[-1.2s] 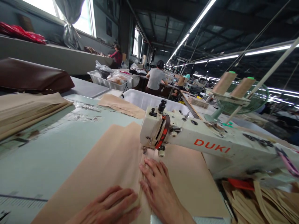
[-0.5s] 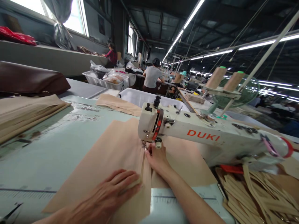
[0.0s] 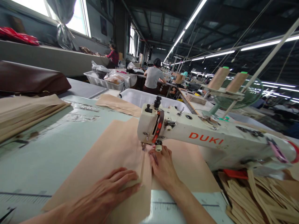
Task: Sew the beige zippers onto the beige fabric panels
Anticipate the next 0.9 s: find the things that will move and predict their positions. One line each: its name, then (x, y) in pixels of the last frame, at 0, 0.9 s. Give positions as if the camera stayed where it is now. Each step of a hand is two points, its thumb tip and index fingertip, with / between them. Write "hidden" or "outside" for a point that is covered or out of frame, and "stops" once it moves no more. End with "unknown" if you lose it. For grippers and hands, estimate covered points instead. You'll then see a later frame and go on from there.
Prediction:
beige fabric panel with zipper: (138, 163) (134, 139)
left hand: outside/(140, 188) (136, 181)/(147, 157)

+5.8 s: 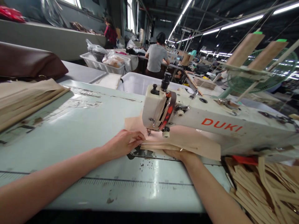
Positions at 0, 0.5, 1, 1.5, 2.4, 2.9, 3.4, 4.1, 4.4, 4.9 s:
beige fabric panel with zipper: (175, 139) (175, 140) (171, 143) (172, 137) (172, 137) (171, 138) (174, 135) (174, 136) (175, 136) (174, 133)
left hand: (142, 141)/(144, 142) (142, 141)/(143, 143) (138, 165)/(147, 150) (140, 163)/(148, 142) (143, 161)/(151, 139) (143, 161)/(151, 139) (142, 160)/(153, 142) (141, 160)/(152, 139) (144, 161)/(153, 139) (144, 158)/(152, 139)

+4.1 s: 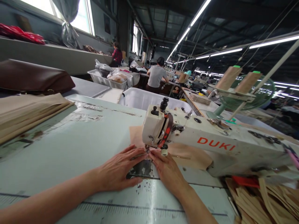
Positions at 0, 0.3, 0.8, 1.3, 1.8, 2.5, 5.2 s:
beige fabric panel with zipper: (173, 152) (173, 153) (172, 150) (179, 216) (179, 223) (175, 204) (169, 180)
left hand: (139, 180)/(150, 156) (141, 181)/(151, 156) (142, 178)/(150, 156) outside outside outside (138, 212)/(149, 171)
right hand: (156, 161)/(148, 153) (155, 161)/(148, 152) (160, 158)/(155, 149) outside (157, 218)/(146, 223) outside unknown

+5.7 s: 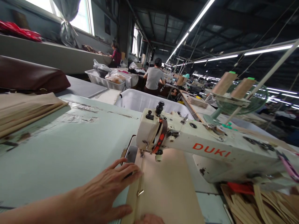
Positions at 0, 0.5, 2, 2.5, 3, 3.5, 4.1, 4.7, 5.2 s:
beige fabric panel with zipper: (164, 187) (163, 182) (161, 192) (164, 171) (166, 165) (166, 165) (162, 178) (157, 195) (161, 183)
left hand: (126, 206)/(144, 176) (126, 195)/(145, 173) outside/(143, 191) (131, 212)/(146, 181) (136, 193)/(148, 165) (137, 191)/(148, 161) (135, 185)/(146, 164) (134, 193)/(146, 166) (133, 189)/(146, 163)

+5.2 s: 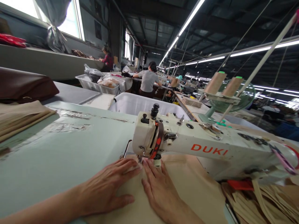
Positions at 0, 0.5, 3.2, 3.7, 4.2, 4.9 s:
plain beige fabric panel: hidden hidden outside (161, 222) outside outside
left hand: (131, 200)/(144, 170) (133, 193)/(145, 166) unknown
right hand: (144, 180)/(143, 161) (144, 175)/(143, 160) outside (213, 213)/(203, 202) outside (143, 201)/(134, 190)

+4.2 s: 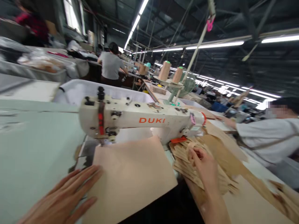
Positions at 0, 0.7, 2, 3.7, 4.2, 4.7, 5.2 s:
plain beige fabric panel: (131, 177) (138, 172) (131, 156) (136, 163) (138, 163) (141, 172) (149, 171)
beige zipper: (192, 151) (92, 202) (96, 183) (98, 188) (98, 187) (96, 194) (98, 183)
beige fabric panel with slot: hidden hidden hidden hidden hidden outside (39, 218)
left hand: (93, 190)/(101, 170) (83, 199)/(101, 170) outside unknown
right hand: (190, 150)/(189, 153) (104, 170)/(94, 165) (104, 177)/(98, 165) (103, 177)/(98, 164) (103, 177)/(98, 164) (103, 176)/(97, 164) (105, 175)/(98, 163)

